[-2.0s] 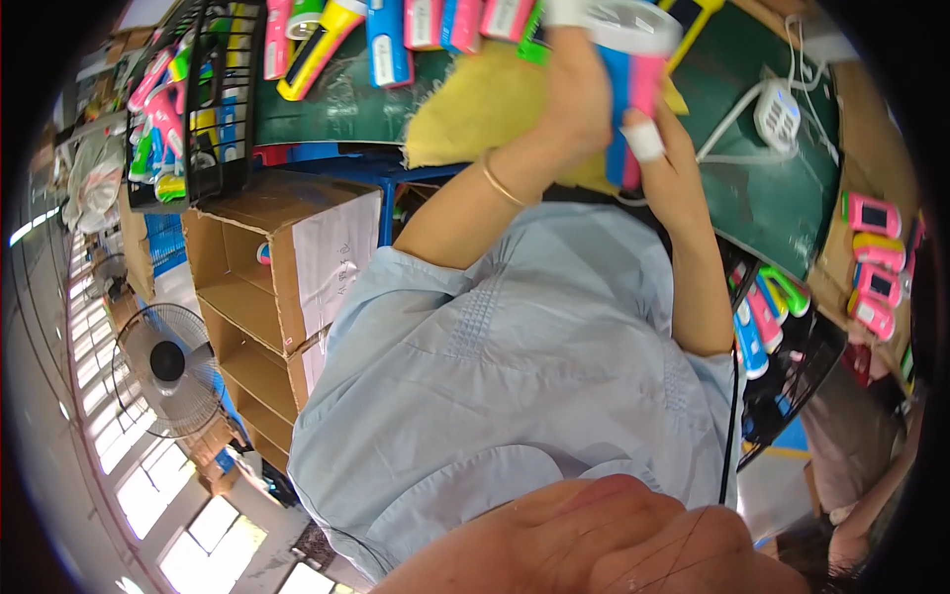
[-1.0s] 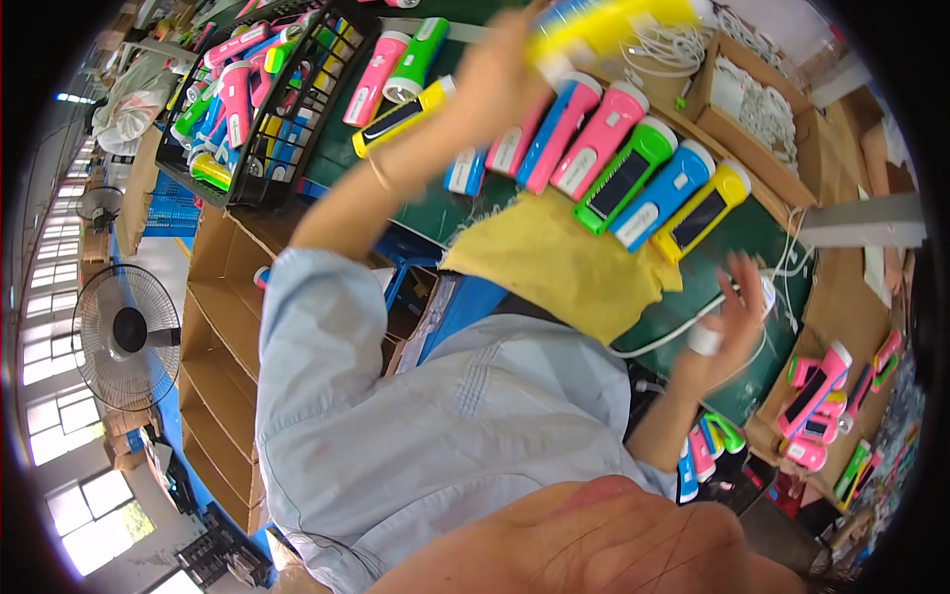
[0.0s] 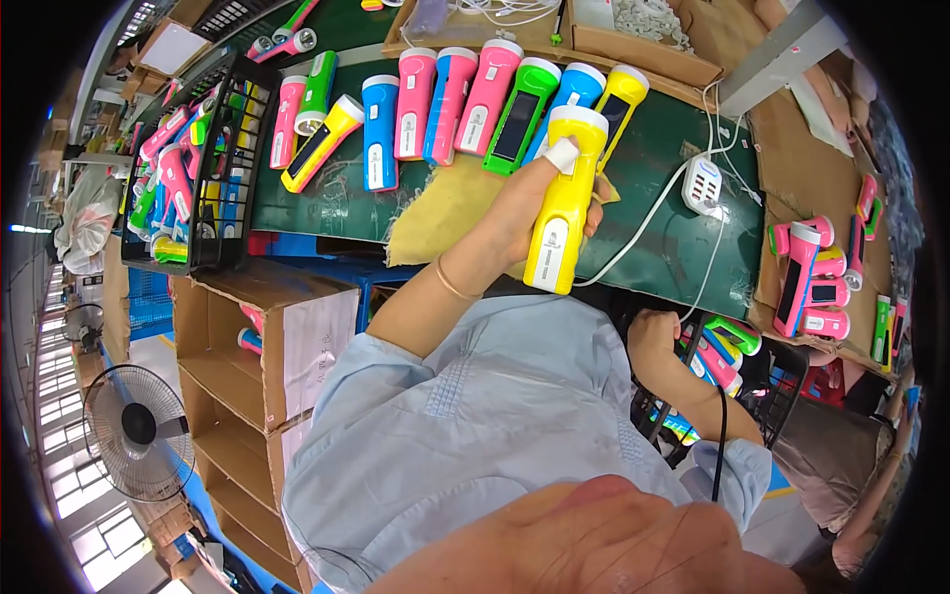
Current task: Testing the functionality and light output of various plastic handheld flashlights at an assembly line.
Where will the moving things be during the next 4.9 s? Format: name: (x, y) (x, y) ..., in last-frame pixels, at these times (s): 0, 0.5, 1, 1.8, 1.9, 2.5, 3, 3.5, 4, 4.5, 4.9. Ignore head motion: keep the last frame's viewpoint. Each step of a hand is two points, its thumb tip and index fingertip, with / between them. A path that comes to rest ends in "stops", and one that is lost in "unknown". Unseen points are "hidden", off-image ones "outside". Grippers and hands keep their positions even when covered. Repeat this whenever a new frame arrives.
yellow and blue flashlight: (566, 200) (580, 239) (570, 277) (561, 200) (565, 203) (562, 183) (559, 168) (537, 183) (582, 271) (559, 216) (566, 209)
white charging cable: (635, 238) (635, 238) (614, 252) (611, 263) (609, 263) (605, 262) (599, 260) (633, 226) (652, 199) (596, 269) (592, 271)
left hand: (573, 150)/(595, 168) (609, 237)/(599, 206) (604, 284)/(598, 253) (583, 159)/(595, 167) (580, 156)/(596, 169) (562, 59)/(481, 15) (567, 105)/(578, 115) (482, 126)/(553, 127) (575, 295)/(587, 229) (583, 239)/(555, 175) (586, 240)/(557, 177)
right hand: (640, 330)/(646, 317) (631, 160)/(621, 149) (587, 196)/(576, 195) (628, 210)/(620, 185) (621, 219)/(612, 203) (626, 186)/(620, 174) (593, 187)/(589, 176) (559, 304)/(556, 266) (594, 245)/(596, 215) (614, 231)/(609, 241) (589, 223)/(595, 228)

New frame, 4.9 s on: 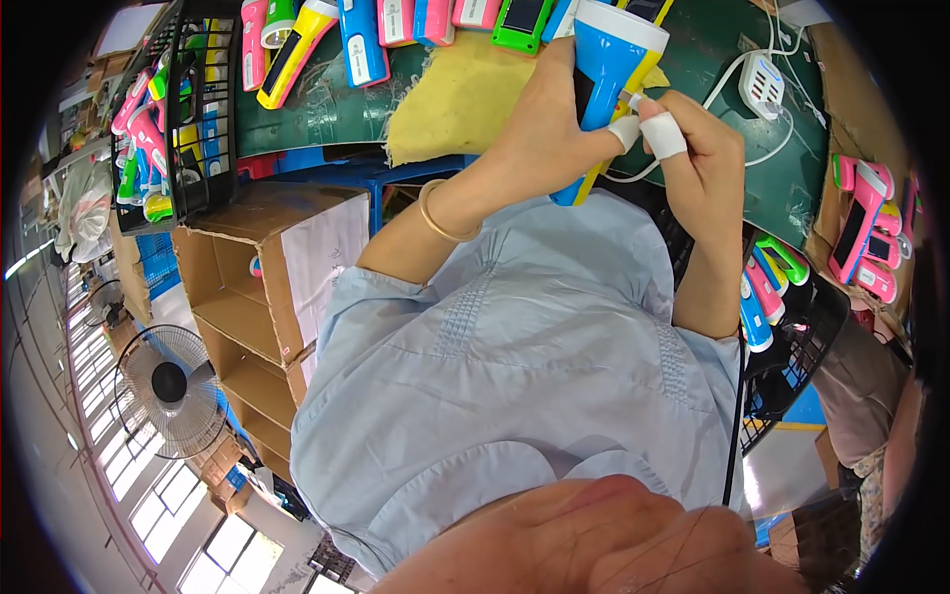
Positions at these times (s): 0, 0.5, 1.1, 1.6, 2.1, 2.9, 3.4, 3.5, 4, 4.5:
yellow and blue flashlight: (604, 97) (598, 72) (609, 68) (578, 73) (853, 131) (831, 98) stops
pink and blue flashlight: hidden hidden hidden hidden hidden outside (608, 151) (602, 151) (601, 88) (612, 71)
white charging cable: (641, 175) (637, 177) (643, 175) (637, 174) (699, 145) (664, 143) (739, 67) (659, 164) (649, 168) (647, 169)
left hand: (630, 136)/(590, 58) (634, 116)/(571, 35) (579, 11)/outside outside/(603, 6) outside outside (640, 185)/(656, 133) (647, 154)/(648, 125) (621, 36)/(631, 47) (629, 27)/(634, 25)
right hand: (637, 115)/(643, 122) (630, 97)/(645, 112) (642, 115)/(638, 76) (599, 95)/(589, 79) (848, 144)/(847, 143) (653, 7)/outside (665, 87)/(657, 60) (655, 77)/(655, 43) (663, 127)/(650, 104) (676, 121)/(670, 95)

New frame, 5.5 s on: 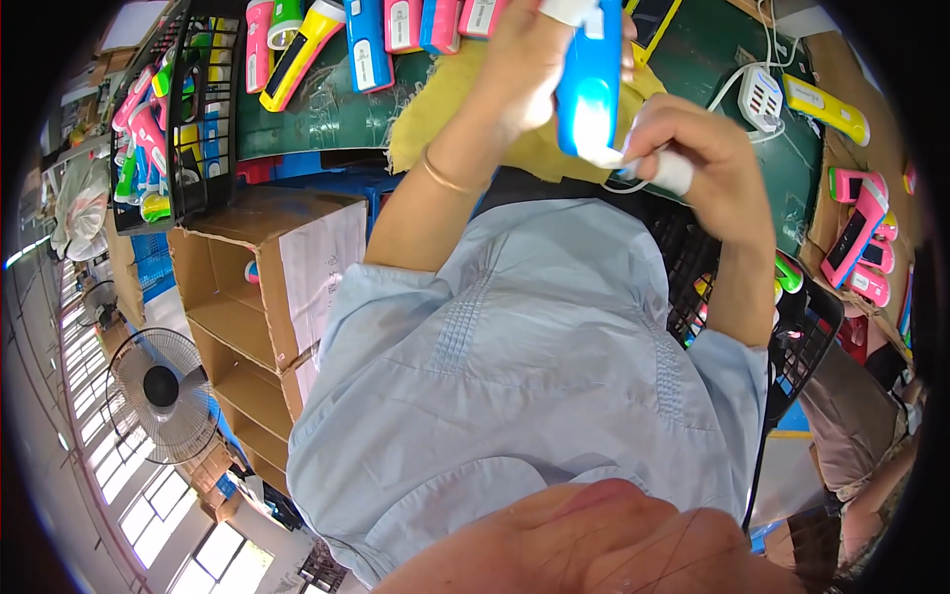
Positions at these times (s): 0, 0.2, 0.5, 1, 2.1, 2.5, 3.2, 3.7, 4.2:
pink and blue flashlight: (591, 74) (591, 67) (579, 80) (634, 178) (597, 87) (560, 73) (596, 75) (587, 63) (875, 173)
white charging cable: (635, 187) (698, 128) (708, 112) (712, 99) (636, 182) (671, 162) (634, 187) (640, 175) (696, 147)
left hand: outside/(615, 12) outside (510, 33)/(623, 24) (623, 205)/(645, 117) (637, 118)/(590, 44) (578, 35)/(557, 15) outside/(598, 11) outside/(598, 1) outside
right hand: (633, 161)/(631, 144) (597, 193)/(591, 170) (580, 186)/(615, 124) (663, 142)/(653, 127) (636, 103)/(654, 117) (724, 135)/(712, 96) (593, 97)/(575, 78) (610, 91)/(607, 61) (865, 183)/(862, 183)

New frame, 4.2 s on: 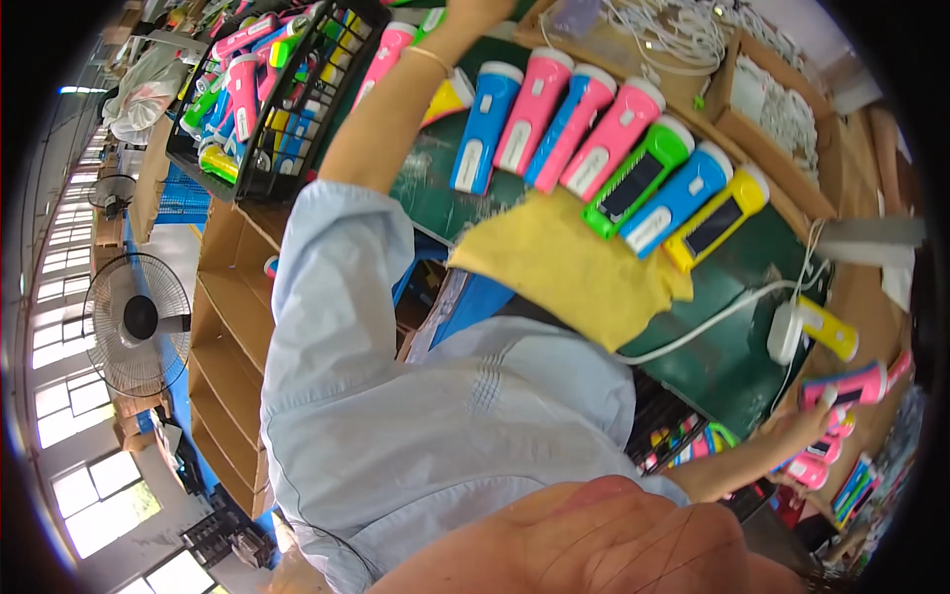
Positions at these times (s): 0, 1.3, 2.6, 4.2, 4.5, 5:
pink and blue flashlight: (843, 389) (834, 362) stops
pink and green flashlight: hidden (658, 287) (659, 279) (645, 319) (636, 320) (646, 300)
white charging cable: (698, 330) (703, 308) (652, 345) (641, 348) (636, 350) (627, 346)
left hand: (540, 15)/outside (676, 292)/(684, 263) (674, 201)/(698, 229) (634, 347)/(656, 252) (647, 333)/(653, 262) (660, 310)/(653, 235)
right hand: (829, 396)/(828, 394) (631, 325)/(651, 295) (678, 293)/(685, 277) (682, 349)/(672, 348) (659, 328)/(661, 326) (659, 308)/(666, 315)

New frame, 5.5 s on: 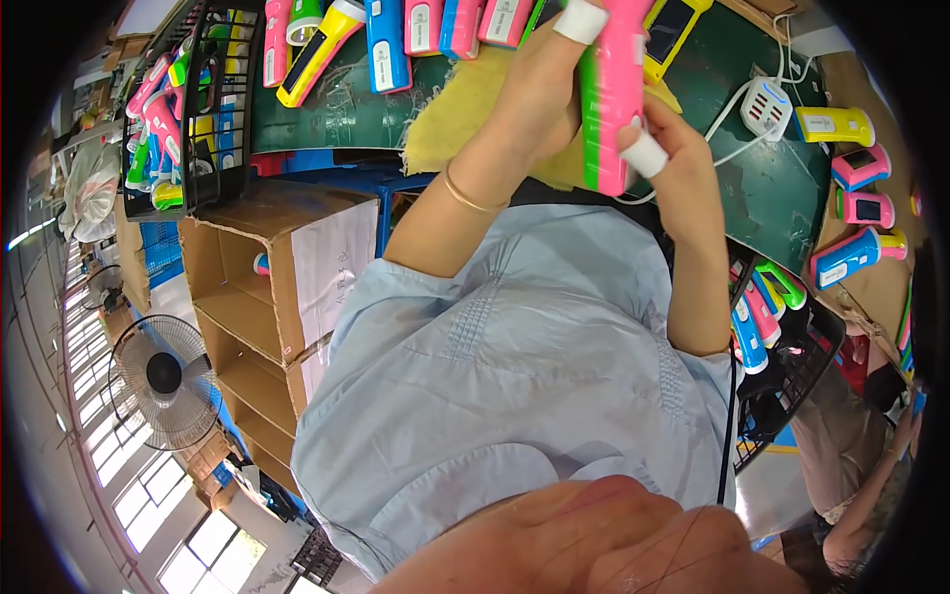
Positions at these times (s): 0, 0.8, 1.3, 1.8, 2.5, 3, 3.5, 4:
pink and green flashlight: (613, 92) (830, 138) (871, 192) stops
green and pink flashlight: hidden hidden hidden (844, 336) (615, 98) (630, 61) (593, 41) (591, 88)
white charging cable: (644, 199) (696, 176) (710, 167) (701, 159) (649, 191) (660, 183) (666, 188) (636, 202)
left hand: outside/(613, 6) outside outside (573, 78)/(668, 152) (626, 47)/(663, 80) (639, 25)/(636, 14) outside outside/(626, 10)
right hand: (616, 129)/(622, 90) (829, 159)/(815, 142) (877, 200)/(899, 220) (813, 160)/(799, 140) (666, 125)/(661, 112) (709, 114)/(699, 83) (666, 83)/(660, 68) (623, 173)/(618, 138)

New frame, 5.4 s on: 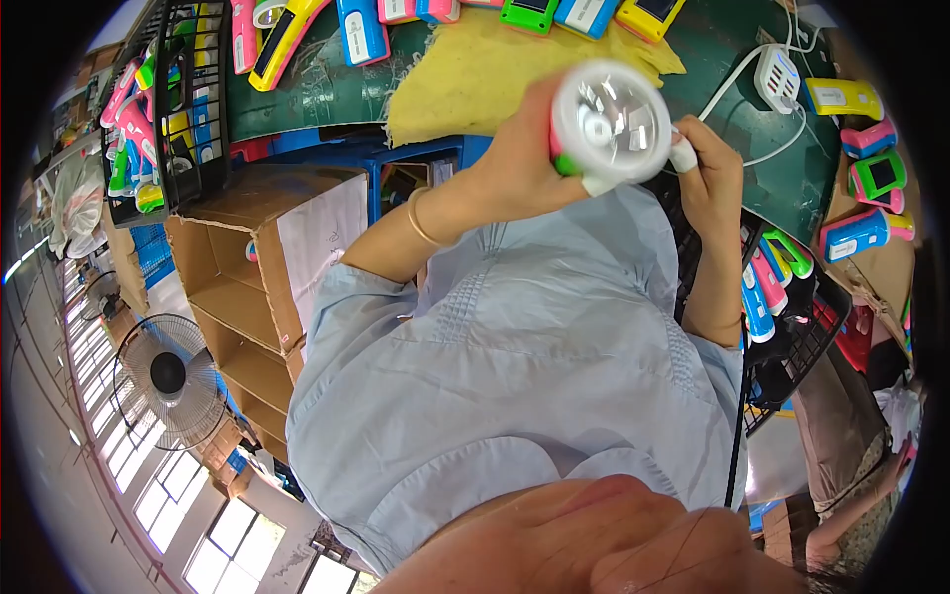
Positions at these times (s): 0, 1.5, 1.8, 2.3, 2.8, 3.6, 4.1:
pink and blue flashlight: hidden hidden hidden outside (694, 139) (605, 63) (553, 4)
white charging cable: (715, 98) (688, 148) (670, 154) (672, 143) (757, 42) (652, 161) (661, 154)
right hand: (670, 139)/(662, 135) (751, 102)/(755, 59) (711, 96)/(688, 65) (696, 53)/(670, 25) (758, 74)/(744, 74) (675, 116)/(662, 97) (684, 77)/(675, 62)

